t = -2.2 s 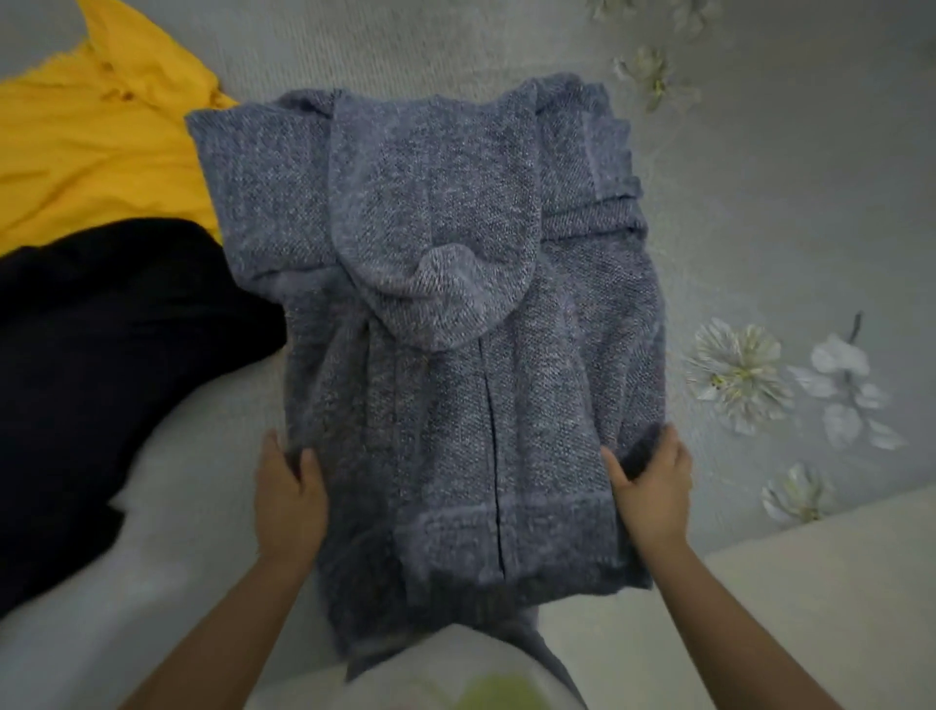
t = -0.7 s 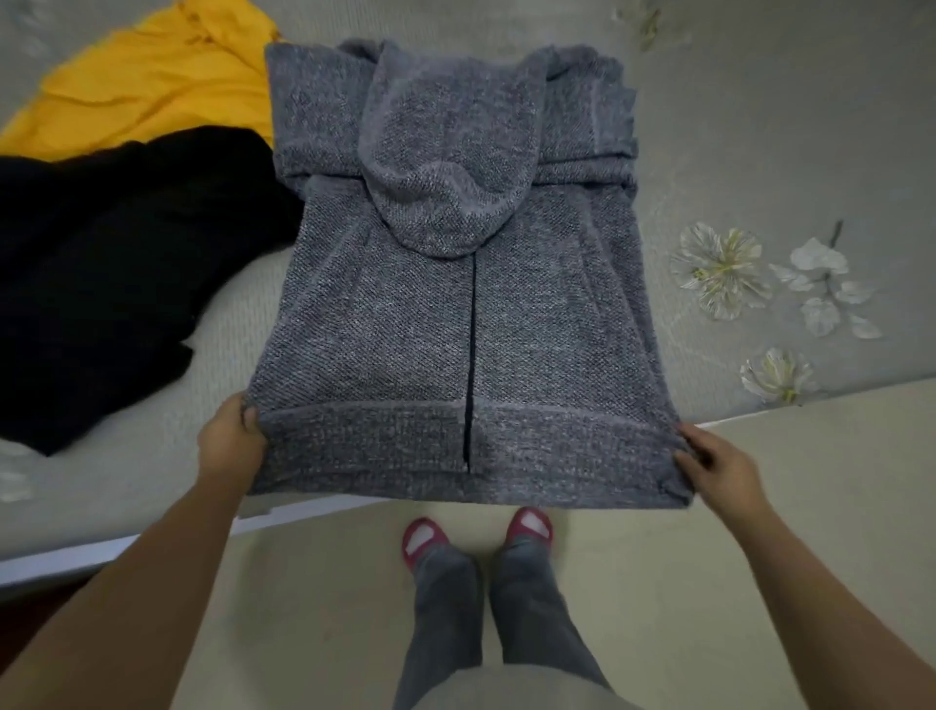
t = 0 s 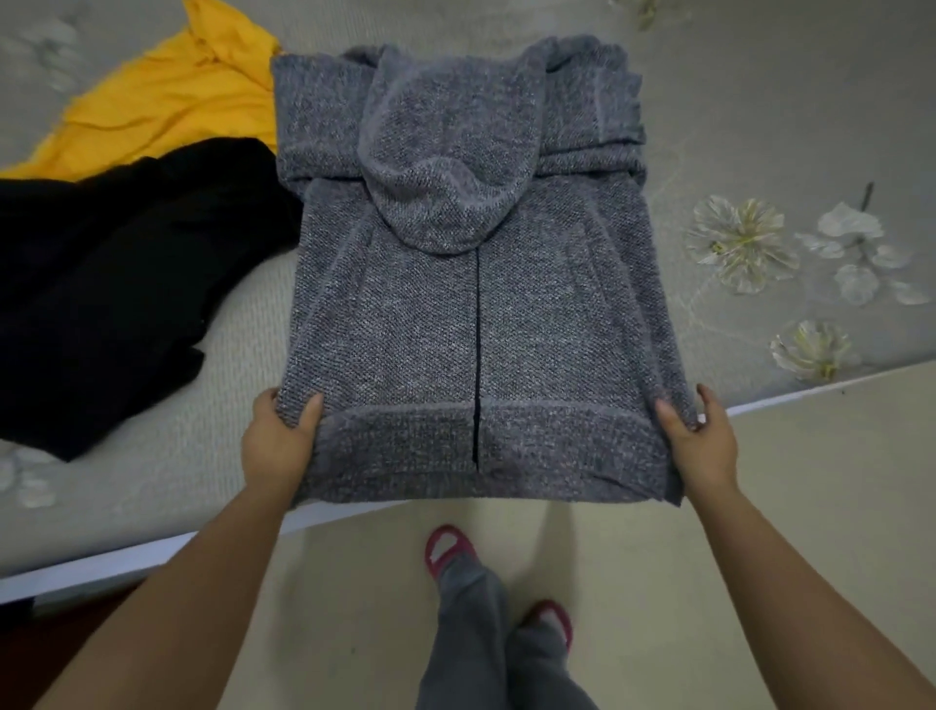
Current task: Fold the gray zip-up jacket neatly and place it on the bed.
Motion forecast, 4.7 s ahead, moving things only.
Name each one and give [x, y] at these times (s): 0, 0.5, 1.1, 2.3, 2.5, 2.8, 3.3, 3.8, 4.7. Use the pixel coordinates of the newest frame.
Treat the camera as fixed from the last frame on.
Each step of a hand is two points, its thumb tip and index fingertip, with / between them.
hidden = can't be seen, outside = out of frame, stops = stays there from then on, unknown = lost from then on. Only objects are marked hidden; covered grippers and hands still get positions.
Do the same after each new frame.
gray zip-up hooded jacket: [471, 263] [505, 367] [482, 212] [471, 183] [470, 176] [472, 200] [471, 222] [500, 169] hidden
left hand: [316, 395]/[285, 396] [304, 494]/[227, 454] [229, 138]/[176, 145] [285, 229]/[253, 235] [259, 217]/[229, 224] [290, 252]/[248, 236] [323, 213]/[292, 195] [353, 135]/[308, 94] unknown
right hand: [652, 402]/[695, 384] [729, 478]/[794, 434] [732, 110]/[776, 126] [651, 225]/[683, 238] [683, 205]/[722, 216] [665, 254]/[703, 244] [591, 203]/[634, 173] [625, 130]/[679, 103] unknown

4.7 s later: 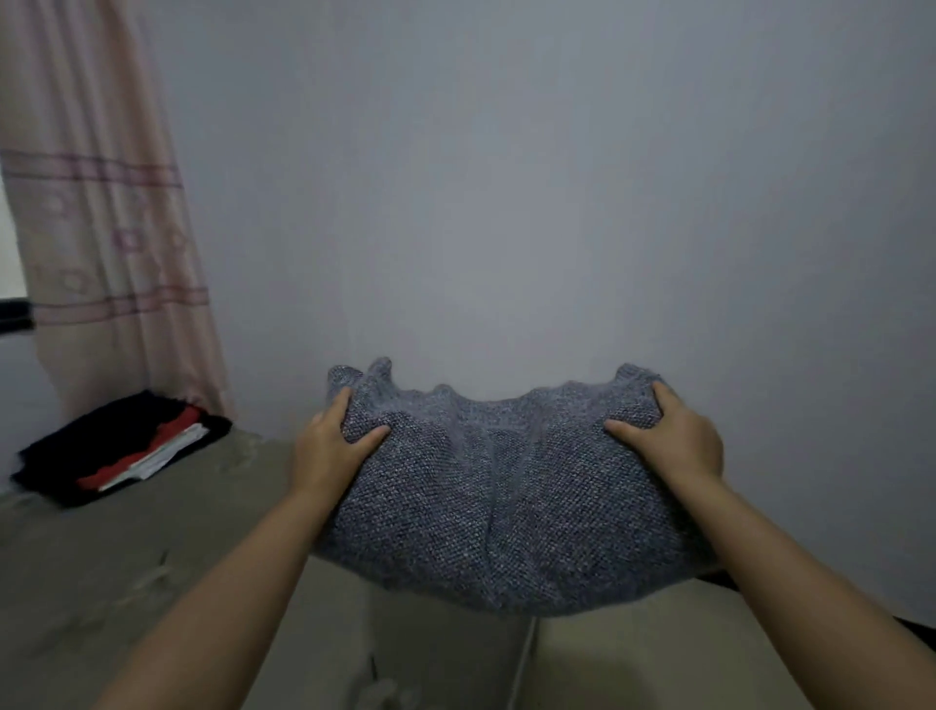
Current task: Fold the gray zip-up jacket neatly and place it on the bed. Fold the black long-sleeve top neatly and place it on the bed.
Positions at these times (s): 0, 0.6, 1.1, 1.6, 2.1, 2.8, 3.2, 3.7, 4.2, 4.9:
gray zip-up hooded jacket: [505, 498] [658, 374] [603, 317] [540, 309] [448, 318] [323, 331] [254, 338] [153, 366] [157, 377] [157, 377]
left hand: [385, 429]/[344, 388] [573, 308]/[546, 279] [549, 274]/[531, 256] [488, 289]/[469, 276] [395, 313]/[372, 302] [273, 338]/[248, 332] [199, 348]/[174, 342] [86, 383]/[61, 390] [144, 406]/[122, 412] [282, 369]/[284, 370]
right hand: [601, 419]/[656, 378] [735, 322]/[782, 292] [647, 277]/[672, 258] [555, 283]/[561, 268] [439, 300]/[435, 289] [314, 318]/[307, 311] [243, 327]/[235, 319] [186, 367]/[190, 363] [174, 382]/[166, 381] [232, 374]/[211, 376]

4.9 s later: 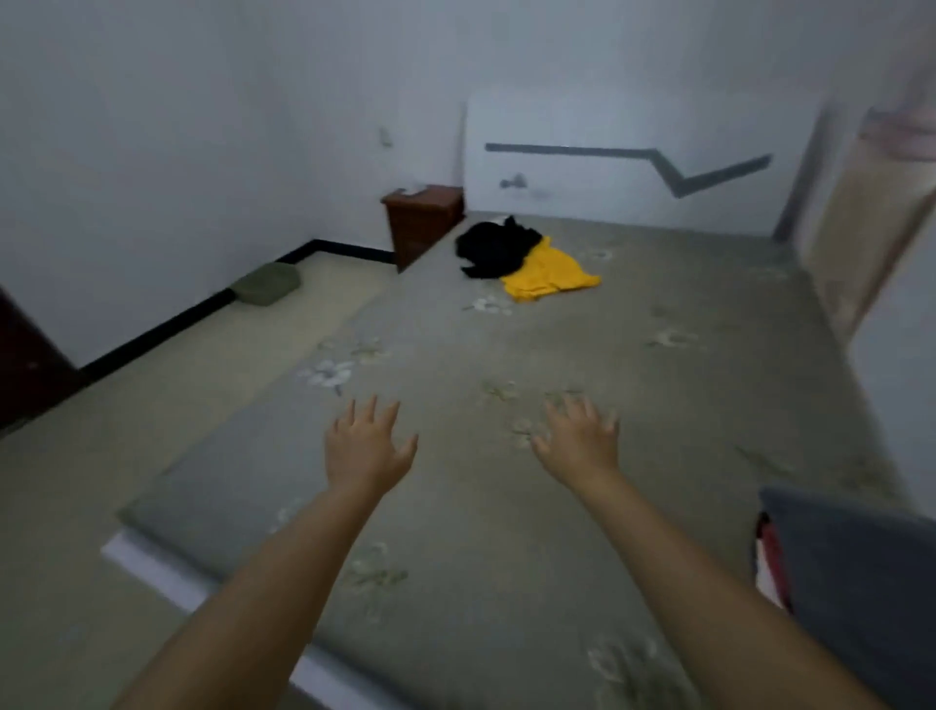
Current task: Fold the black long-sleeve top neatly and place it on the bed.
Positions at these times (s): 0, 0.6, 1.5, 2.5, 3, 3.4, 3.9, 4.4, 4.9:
left hand: [414, 428]/[393, 390] outside outside [200, 173]/[205, 163] [331, 146]/[337, 138] [404, 156]/[411, 149] [463, 180]/[469, 179] [503, 218]/[511, 221] [500, 224]/[509, 226]
right hand: [531, 433]/[545, 396] outside/[21, 391] outside [235, 181]/[250, 171] [362, 171]/[377, 164] [433, 178]/[448, 174] [481, 200]/[494, 202] [512, 231]/[525, 235] [518, 236]/[515, 244]

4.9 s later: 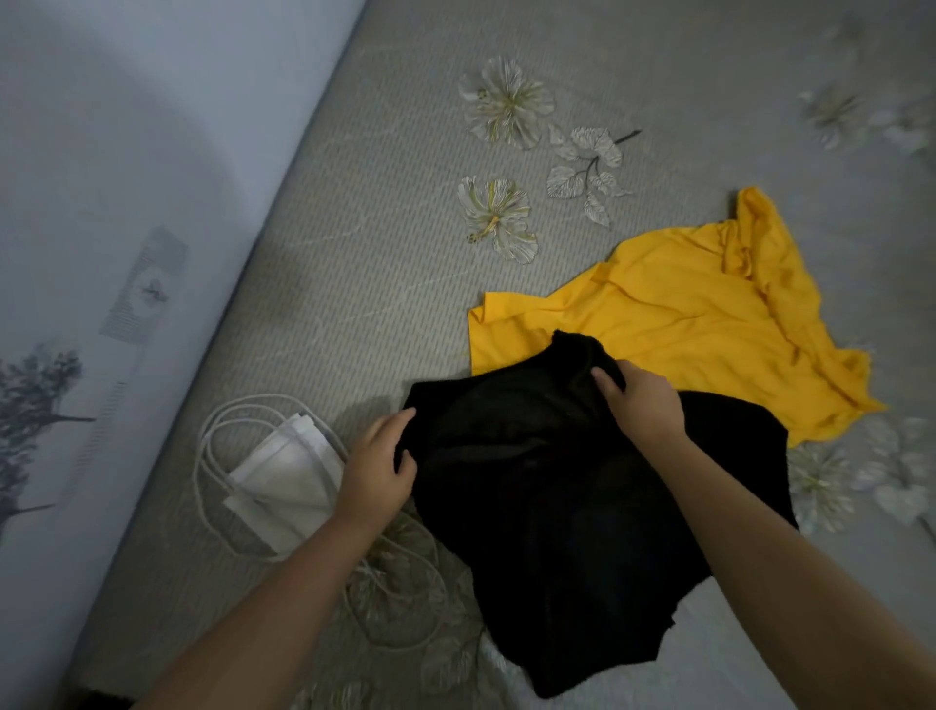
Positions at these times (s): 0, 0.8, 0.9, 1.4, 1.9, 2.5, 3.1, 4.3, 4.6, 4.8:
black long-sleeve top: [578, 505] [582, 525] [575, 529] [612, 493] hidden hidden hidden outside [914, 611] [879, 524]
left hand: [405, 449]/[408, 405] [458, 385]/[446, 360] [472, 407]/[476, 388] [508, 299]/[527, 294] unknown
right hand: [595, 364]/[612, 378] [596, 451]/[642, 485] [595, 466]/[644, 483] [762, 385]/[752, 368] unknown

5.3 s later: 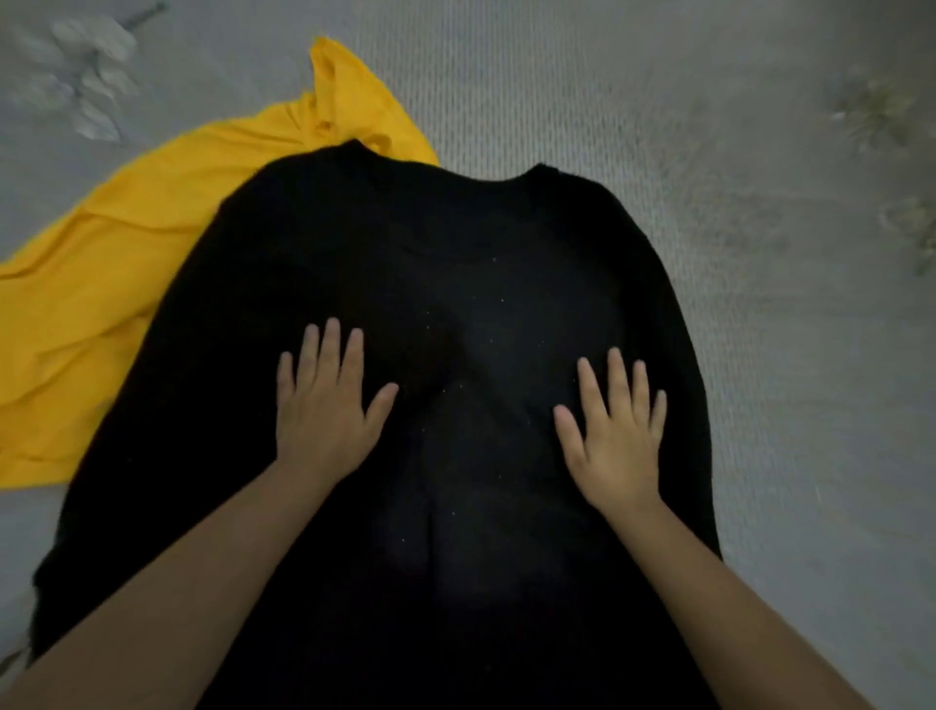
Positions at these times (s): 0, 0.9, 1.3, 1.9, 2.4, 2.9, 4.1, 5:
black long-sleeve top: [446, 439] [434, 472] [425, 525] [427, 552] [416, 523] [547, 444] [699, 393] [613, 486]
left hand: [385, 374]/[347, 319] outside/[236, 684] outside/[175, 707] outside [610, 655]/[581, 579] [770, 457]/[746, 400] [872, 397]/[872, 355] [778, 461]/[710, 401]
right hand: [553, 402]/[580, 356] outside/[660, 691] outside outside [927, 622]/[914, 630] outside outside outside

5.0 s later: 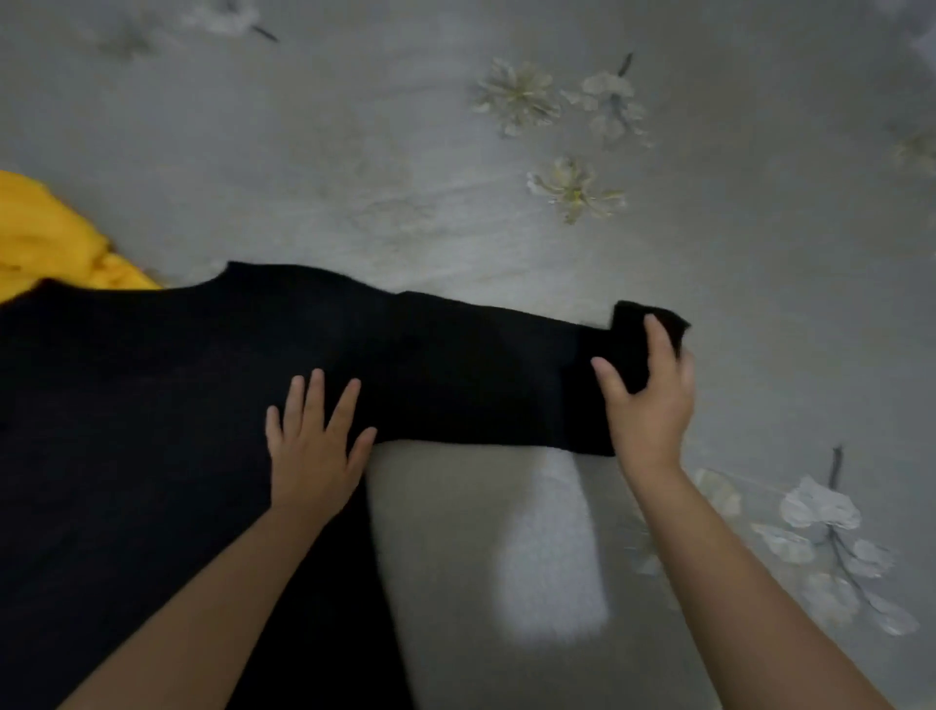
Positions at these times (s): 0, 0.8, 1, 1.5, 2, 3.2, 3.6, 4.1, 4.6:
black long-sleeve top: [154, 490] outside [1, 646] outside [1, 591] [157, 578] [150, 545] [93, 546] [75, 496]
left hand: [381, 423]/[347, 385] outside outside outside outside [139, 461]/[106, 404] outside outside outside
right hand: [596, 359]/[644, 315] outside outside outside outside [338, 417]/[368, 377] [313, 409]/[311, 378] [283, 426]/[293, 424] [269, 356]/[289, 360]

